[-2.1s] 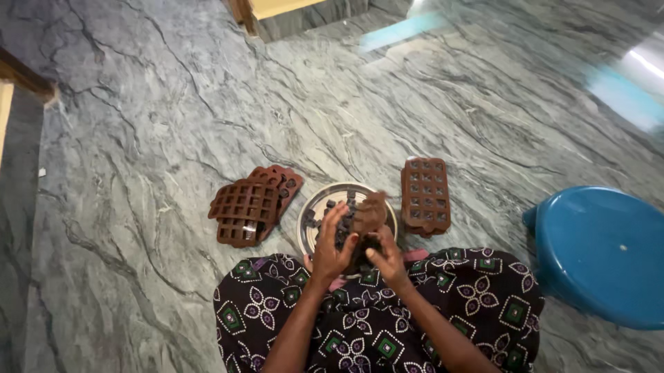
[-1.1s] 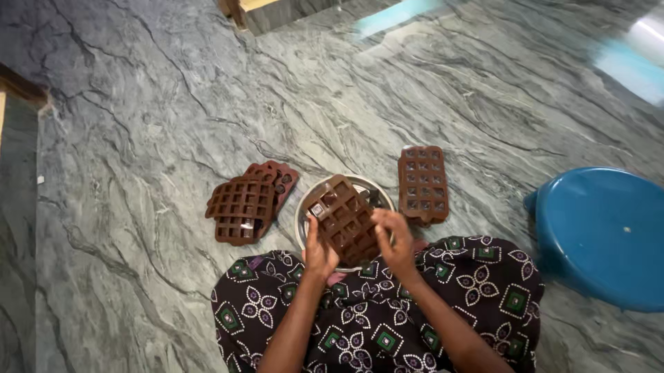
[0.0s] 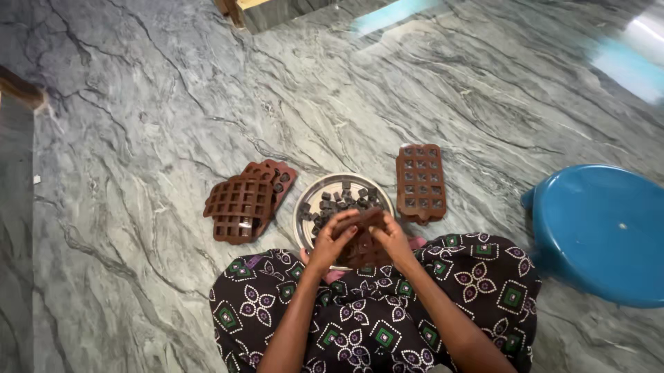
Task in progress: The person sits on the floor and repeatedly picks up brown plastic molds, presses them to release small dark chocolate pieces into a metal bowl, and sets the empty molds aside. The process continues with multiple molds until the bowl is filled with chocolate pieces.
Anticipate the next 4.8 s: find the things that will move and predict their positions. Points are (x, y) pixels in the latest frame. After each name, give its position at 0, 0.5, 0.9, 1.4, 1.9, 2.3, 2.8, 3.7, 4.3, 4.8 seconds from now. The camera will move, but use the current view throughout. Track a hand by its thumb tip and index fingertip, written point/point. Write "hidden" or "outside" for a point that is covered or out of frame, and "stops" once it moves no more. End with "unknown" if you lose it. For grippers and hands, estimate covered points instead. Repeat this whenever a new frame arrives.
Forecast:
brown silicone chocolate mold: (360, 237) (361, 240) (355, 232) (308, 205) (234, 204) (229, 208) (215, 214) stops
left hand: (355, 231)/(354, 214) (358, 234)/(361, 220) (343, 224)/(339, 208) (287, 190)/(277, 179) (211, 217)/(202, 213) (224, 215)/(220, 208) (300, 232)/(299, 220) (369, 272)/(379, 252) (359, 230)/(355, 219) (359, 230)/(359, 213)
right hand: (371, 229)/(369, 215) (366, 227)/(366, 215) (365, 226)/(364, 214) (360, 238)/(354, 231) (365, 242)/(358, 236) (364, 246)/(358, 240) (366, 299)/(351, 282) (386, 282)/(373, 264) (401, 223)/(393, 187) (416, 185)/(415, 181)

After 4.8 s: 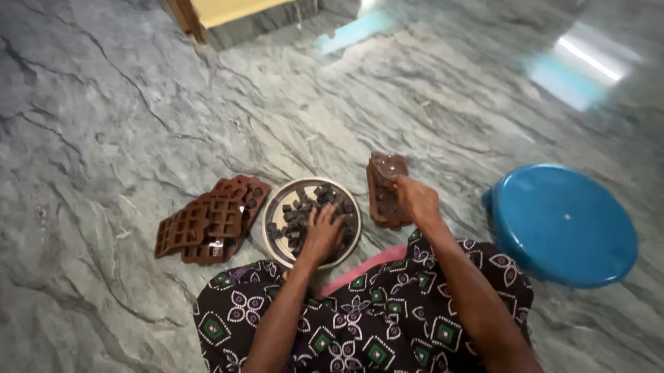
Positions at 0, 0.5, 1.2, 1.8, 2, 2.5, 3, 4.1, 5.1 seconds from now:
brown silicone chocolate mold: (390, 186) (354, 206) (349, 210) (347, 225) (347, 226) (341, 223) (344, 222) (335, 227) (330, 226)
left hand: (343, 232)/(342, 215) (331, 214)/(331, 206) (335, 203)/(335, 193) (331, 210)/(325, 205) (325, 210)/(322, 206) (320, 206)/(317, 195) (323, 210)/(322, 202) (315, 206)/(313, 201) (316, 202)/(313, 197)
right hand: (397, 187)/(395, 183) (374, 190)/(364, 188) (367, 186)/(357, 184) (362, 205)/(359, 197) (357, 206)/(357, 194) (353, 210)/(347, 208) (352, 204)/(343, 206) (350, 216)/(339, 206) (348, 214)/(350, 201)

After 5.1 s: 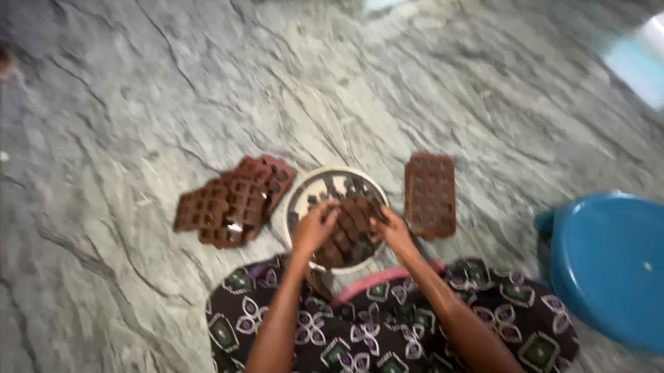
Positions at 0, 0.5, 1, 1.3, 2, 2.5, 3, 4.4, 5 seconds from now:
brown silicone chocolate mold: (350, 230) (349, 224) (355, 238) (354, 242) (349, 240) (350, 227) (351, 229) (356, 221) (353, 212)
right hand: (371, 220)/(374, 203) (371, 215)/(369, 205) (372, 223)/(372, 216) (366, 223)/(365, 217) (364, 223)/(369, 204) (359, 227)/(359, 209) (357, 228)/(356, 213) (361, 224)/(361, 208) (365, 221)/(359, 211)

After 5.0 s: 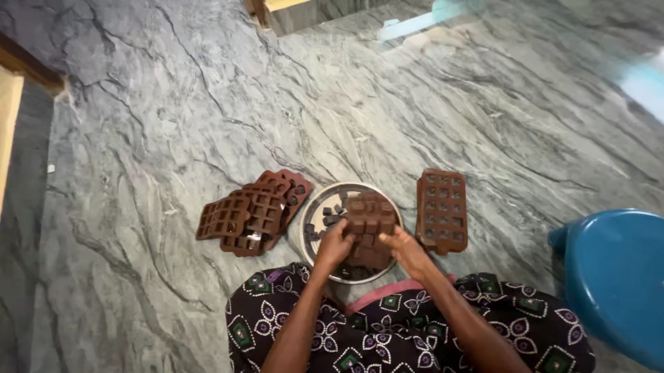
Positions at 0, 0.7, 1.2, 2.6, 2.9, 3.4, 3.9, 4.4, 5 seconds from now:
brown silicone chocolate mold: (369, 228) (368, 225) (365, 219) (365, 216) (364, 214) (365, 218) (372, 218) (365, 217) (364, 230)
left hand: (352, 235)/(351, 224) (348, 229)/(343, 213) (357, 233)/(347, 211) (346, 224)/(342, 212) (346, 220)/(342, 211) (348, 223)/(344, 216) (353, 233)/(358, 225) (361, 227)/(350, 217) (361, 230)/(356, 218)
right hand: (381, 236)/(375, 226) (374, 241)/(375, 224) (377, 228)/(377, 212) (371, 232)/(373, 218) (368, 235)/(370, 221) (372, 231)/(375, 215) (377, 229)/(379, 216) (368, 235)/(371, 224) (376, 230)/(377, 219)

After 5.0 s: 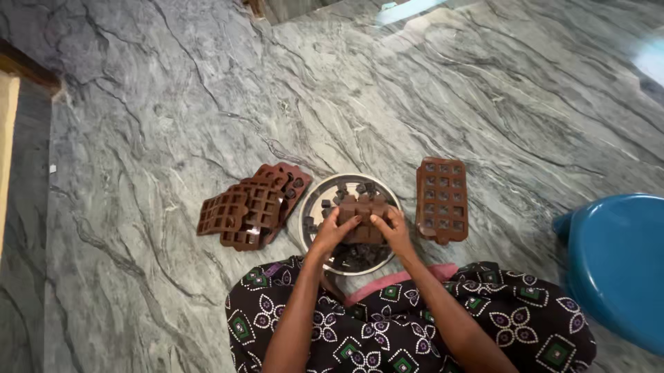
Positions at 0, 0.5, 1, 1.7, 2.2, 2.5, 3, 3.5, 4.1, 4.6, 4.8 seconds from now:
brown silicone chocolate mold: (362, 220) (366, 210) (364, 209) (361, 206) (362, 209) (362, 216) (350, 210) (346, 209) (378, 199) (308, 201) (310, 210)
left hand: (358, 219)/(354, 207) (359, 221)/(352, 202) (364, 224)/(355, 211) (354, 218)/(343, 204) (359, 211)/(353, 206) (354, 212)/(349, 201) (349, 207)/(337, 196) (329, 195)/(328, 191) (331, 196)/(327, 193) (294, 198)/(322, 175) (298, 196)/(321, 174)
right hand: (374, 219)/(375, 208) (372, 219)/(373, 206) (373, 219)/(373, 210) (368, 220)/(374, 205) (369, 216)/(372, 205) (370, 220)/(374, 214) (372, 218)/(371, 204) (368, 226)/(366, 205) (387, 209)/(392, 189) (347, 251)/(337, 234) (352, 254)/(339, 241)

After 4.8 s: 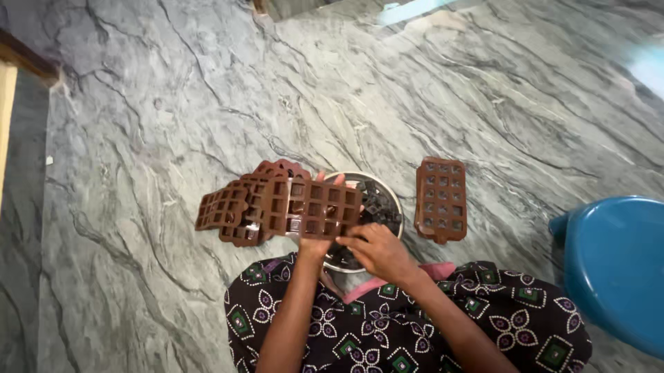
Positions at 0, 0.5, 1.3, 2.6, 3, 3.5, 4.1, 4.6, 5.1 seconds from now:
brown silicone chocolate mold: (311, 208) (335, 212) (333, 204) (377, 205) (380, 207) (388, 201) (361, 200) (349, 209) (301, 190)
left hand: (299, 194)/(323, 173) (319, 202)/(349, 187) (325, 199)/(347, 187) (373, 210)/(348, 179) (372, 212)/(368, 191) (383, 219)/(375, 188) (364, 211)/(355, 191) (311, 190)/(326, 182) (294, 183)/(268, 170)
right hand: (353, 253)/(340, 240) (342, 255)/(346, 224) (351, 244)/(354, 219) (386, 228)/(385, 215) (378, 235)/(373, 224) (398, 209)/(390, 200) (353, 259)/(363, 208) (394, 205)/(389, 191) (396, 211)/(390, 200)

